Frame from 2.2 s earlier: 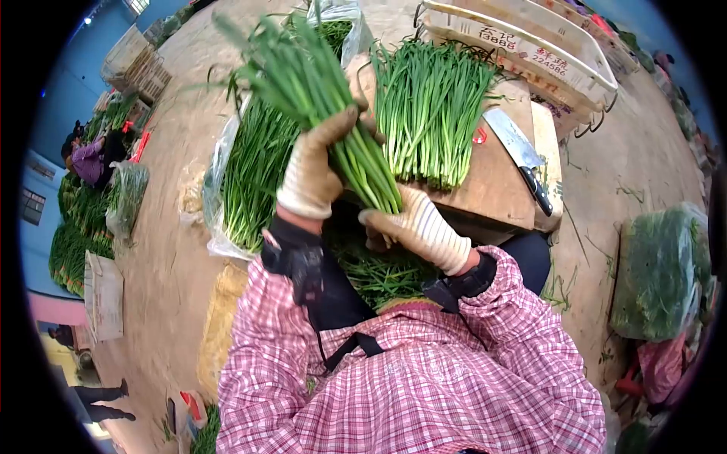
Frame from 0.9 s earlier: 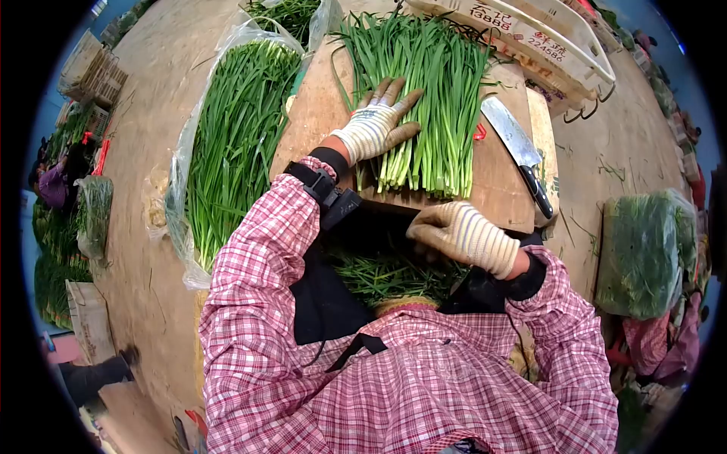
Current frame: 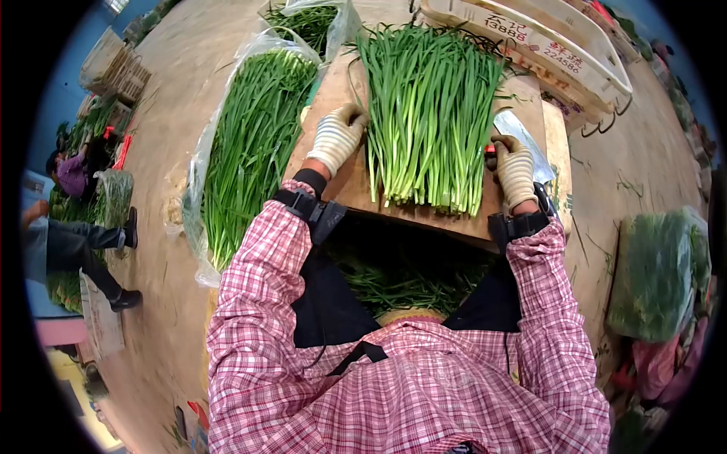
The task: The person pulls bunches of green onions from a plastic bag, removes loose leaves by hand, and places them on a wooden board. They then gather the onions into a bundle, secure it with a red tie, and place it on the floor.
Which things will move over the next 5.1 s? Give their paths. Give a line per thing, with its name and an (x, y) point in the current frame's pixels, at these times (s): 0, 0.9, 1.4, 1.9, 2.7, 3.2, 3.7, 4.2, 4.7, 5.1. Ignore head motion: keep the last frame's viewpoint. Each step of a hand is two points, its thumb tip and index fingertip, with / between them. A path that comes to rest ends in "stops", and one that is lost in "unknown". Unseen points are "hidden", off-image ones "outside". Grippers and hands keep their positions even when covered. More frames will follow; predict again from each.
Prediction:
large bundle of green onions: (428, 116) (400, 118) (410, 119) (408, 114) (396, 115) (397, 116) (394, 114) (412, 122) (416, 148) (417, 141)
red tie strip: (490, 149) (468, 113) (490, 115) hidden hidden hidden hidden (497, 158) (517, 151) (517, 151)
left hand: (368, 114)/(366, 113) (450, 163)/(447, 156) (446, 169)/(451, 162) (475, 129)/(466, 123) (461, 141)/(457, 141) (466, 142)/(462, 139) (469, 143)/(466, 144) (486, 132)/(482, 128) (427, 230)/(424, 227) (419, 214)/(416, 204)
right hand: (498, 140)/(495, 135) (466, 98)/(459, 98) (493, 99)/(491, 99) (481, 111)/(482, 109) (480, 131)/(480, 130) (467, 122)/(471, 120) (481, 137)/(484, 137) (483, 159)/(484, 155) (488, 152)/(509, 120) (477, 212)/(468, 172)

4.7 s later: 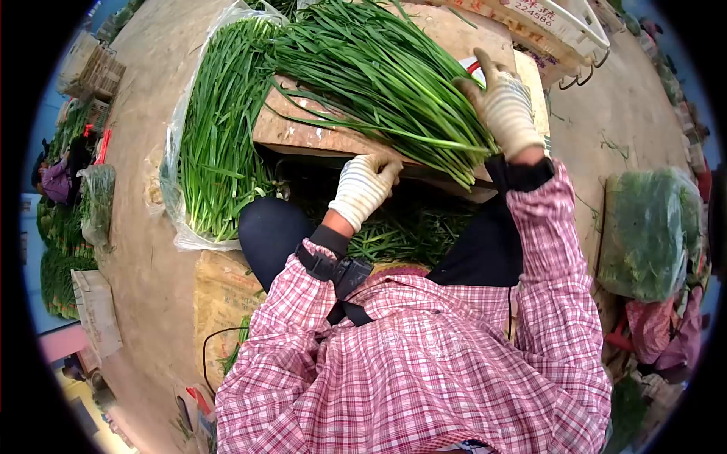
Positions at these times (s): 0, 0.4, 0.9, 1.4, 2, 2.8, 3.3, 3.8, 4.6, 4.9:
large bundle of green onions: (381, 85) (380, 76) (391, 72) (399, 70) (394, 64) (395, 58) (393, 64) (383, 59) (407, 65) (385, 60)
red tie strip: (473, 68) (473, 68) (484, 58) (491, 56) hidden hidden hidden hidden (458, 115) (457, 103)
left hand: (398, 166)/(396, 165) (389, 150)/(385, 140) (392, 131)/(386, 127) (413, 133)/(414, 119) (435, 109)/(434, 103) (430, 121)/(432, 114) (436, 108)/(434, 104) (464, 80)/(458, 83) (465, 82)/(458, 84) (459, 87)/(456, 87)
right hand: (454, 84)/(474, 55) (448, 145)/(434, 102) (442, 149)/(438, 99) (449, 142)/(443, 93) (484, 95)/(482, 78) (458, 54)/(459, 60) (474, 63)/(478, 64) (476, 77)/(480, 80) (469, 99)/(469, 94) (463, 113)/(463, 101)

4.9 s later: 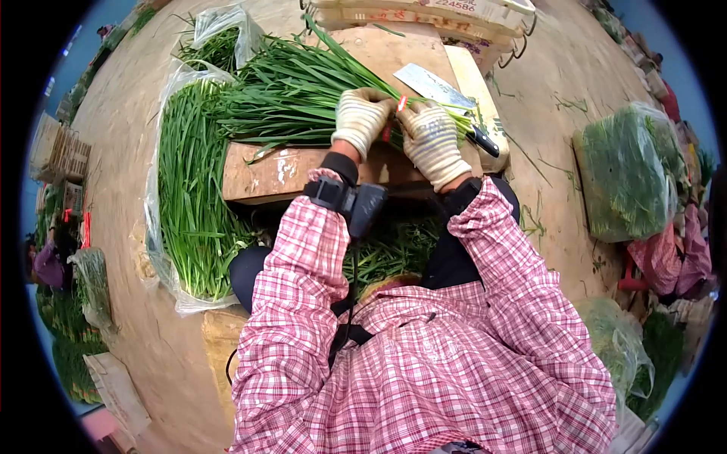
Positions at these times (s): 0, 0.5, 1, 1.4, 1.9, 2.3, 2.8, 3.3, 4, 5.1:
large bundle of green onions: (320, 96) (319, 92) (316, 88) (316, 88) (321, 96) (323, 98) (325, 98) (323, 99) (340, 101) (334, 98)
red tie strip: (393, 118) (390, 129) (390, 131) (390, 139) (404, 110) (400, 107) (402, 107) (399, 112) hidden hidden
left hand: (396, 100)/(393, 101) (403, 98)/(399, 95) (406, 107)/(408, 100) (398, 116)/(415, 99) (396, 106)/(403, 96) (395, 109)/(398, 99) (392, 116)/(396, 112) (392, 117)/(391, 114) (373, 130)/(370, 136) (403, 103)/(395, 103)
right hand: (405, 124)/(402, 112) (412, 123)/(406, 110) (406, 128)/(405, 117) (401, 110)/(408, 112) (415, 106)/(415, 94) (405, 107)/(406, 101) (404, 112)/(399, 100) (406, 112)/(398, 104) (423, 84)/(422, 81) (409, 118)/(411, 113)

